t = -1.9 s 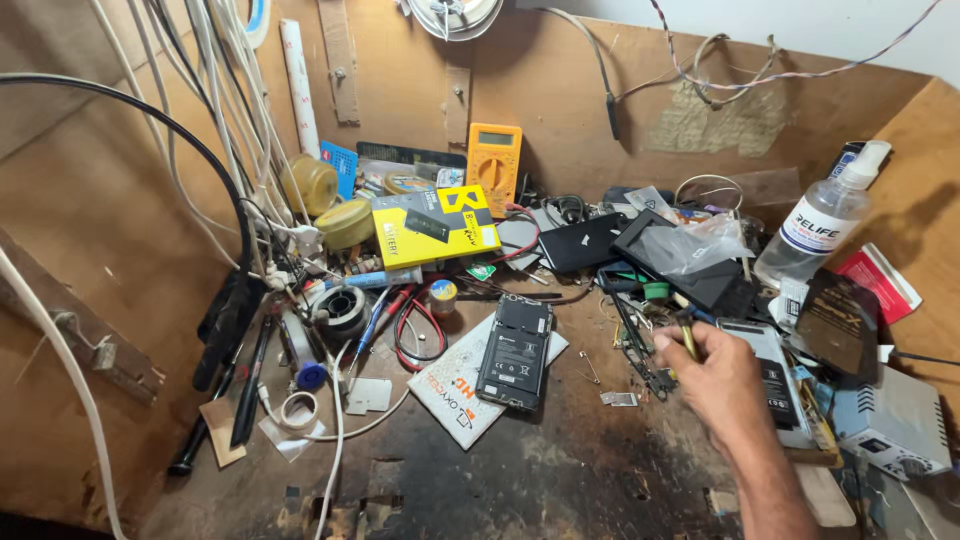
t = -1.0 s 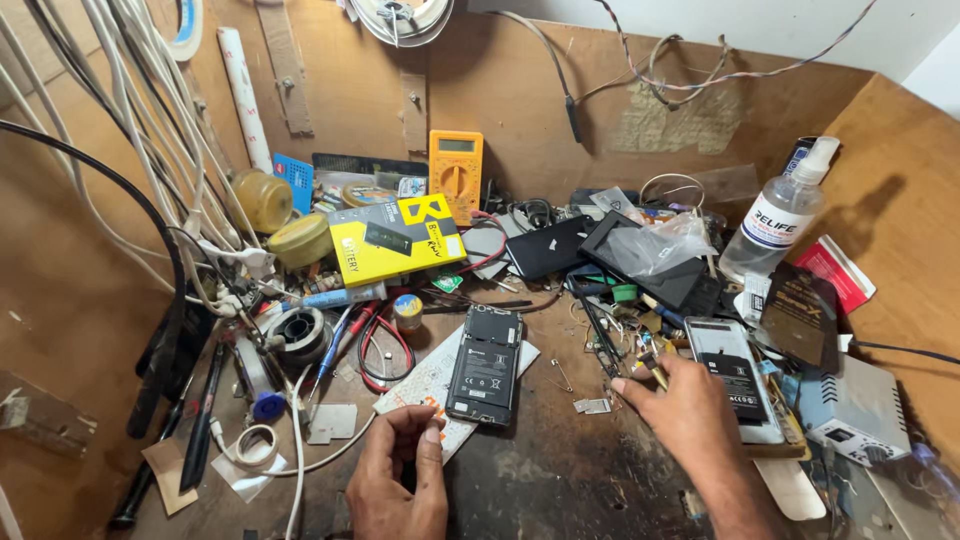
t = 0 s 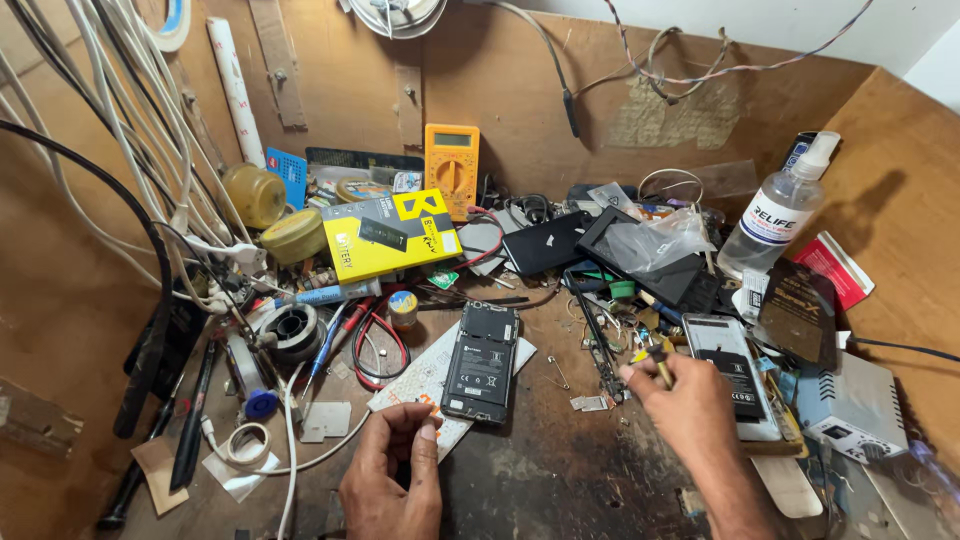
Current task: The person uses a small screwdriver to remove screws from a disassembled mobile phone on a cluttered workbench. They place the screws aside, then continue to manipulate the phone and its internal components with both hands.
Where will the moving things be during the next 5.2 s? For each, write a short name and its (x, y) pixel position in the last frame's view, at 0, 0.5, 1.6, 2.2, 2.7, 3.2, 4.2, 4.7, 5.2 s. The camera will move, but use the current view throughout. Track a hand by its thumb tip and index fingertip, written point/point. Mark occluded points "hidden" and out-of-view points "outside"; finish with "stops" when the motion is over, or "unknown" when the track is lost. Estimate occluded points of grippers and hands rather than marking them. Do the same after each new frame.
black disassembled smartphone: (482, 361) (482, 361) (494, 336) (502, 325) (518, 307) (500, 288) (500, 316) (503, 302) (519, 312)
small yellow screwdriver: (665, 372) (660, 359) (604, 310) (561, 308) (556, 305) (580, 291) (571, 320) (567, 334) (585, 316)
left hand: (426, 428)/(423, 411) (480, 400)/(447, 367) (520, 363)/(473, 286) (519, 350)/(462, 308) (532, 314)/(476, 290) (525, 300)/(511, 289) (479, 295)/(495, 290) (466, 269)/(493, 264) (483, 277)/(483, 254)
right hand: (623, 372)/(639, 378) (623, 360)/(637, 359) (582, 307)/(599, 310) (541, 306)/(557, 299) (543, 300)/(556, 294) (563, 284)/(575, 283) (486, 362)/(528, 315) (513, 343)/(526, 312) (542, 319)/(541, 313)

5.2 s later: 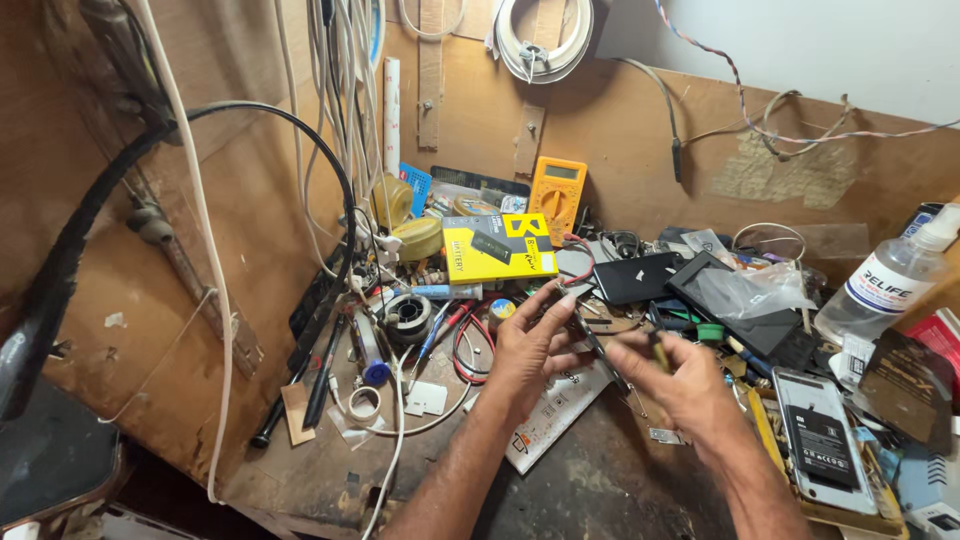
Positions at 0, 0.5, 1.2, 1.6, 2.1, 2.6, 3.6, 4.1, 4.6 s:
black disassembled smartphone: (594, 342) (596, 339) (596, 341) (597, 340) (599, 341) (597, 340) (599, 340) (592, 335) (617, 326)
small yellow screwdriver: (662, 357) (640, 325) (641, 322) (643, 321) (643, 316) (642, 315) (641, 316) (652, 359) (700, 350)
right hand: (618, 352)/(616, 347) (600, 321)/(602, 328) (601, 323)/(603, 330) (601, 320)/(604, 327) (599, 320)/(604, 327) (597, 319)/(605, 326) (599, 318)/(607, 330) (607, 368)/(627, 356) (647, 339)/(644, 347)

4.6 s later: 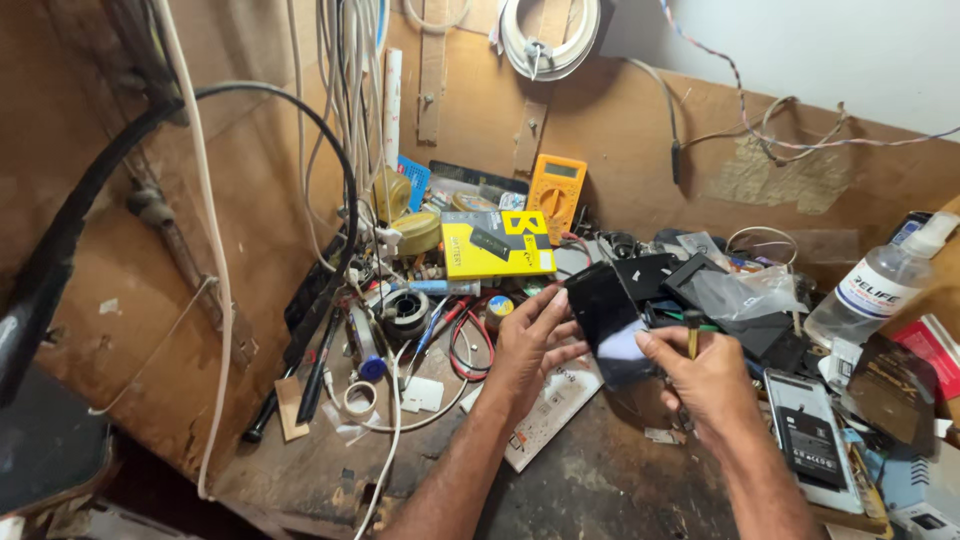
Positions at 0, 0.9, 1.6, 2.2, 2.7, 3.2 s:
black disassembled smartphone: (610, 326) (589, 337) (584, 331) (576, 327) stops
small yellow screwdriver: (691, 351) (664, 387) (655, 384) (671, 331) (642, 343) (633, 339)
right hand: (639, 339)/(637, 347) (630, 349)/(620, 355) (628, 338)/(619, 349) (668, 332)/(673, 315) (630, 341)/(638, 320) (628, 344)/(631, 319)

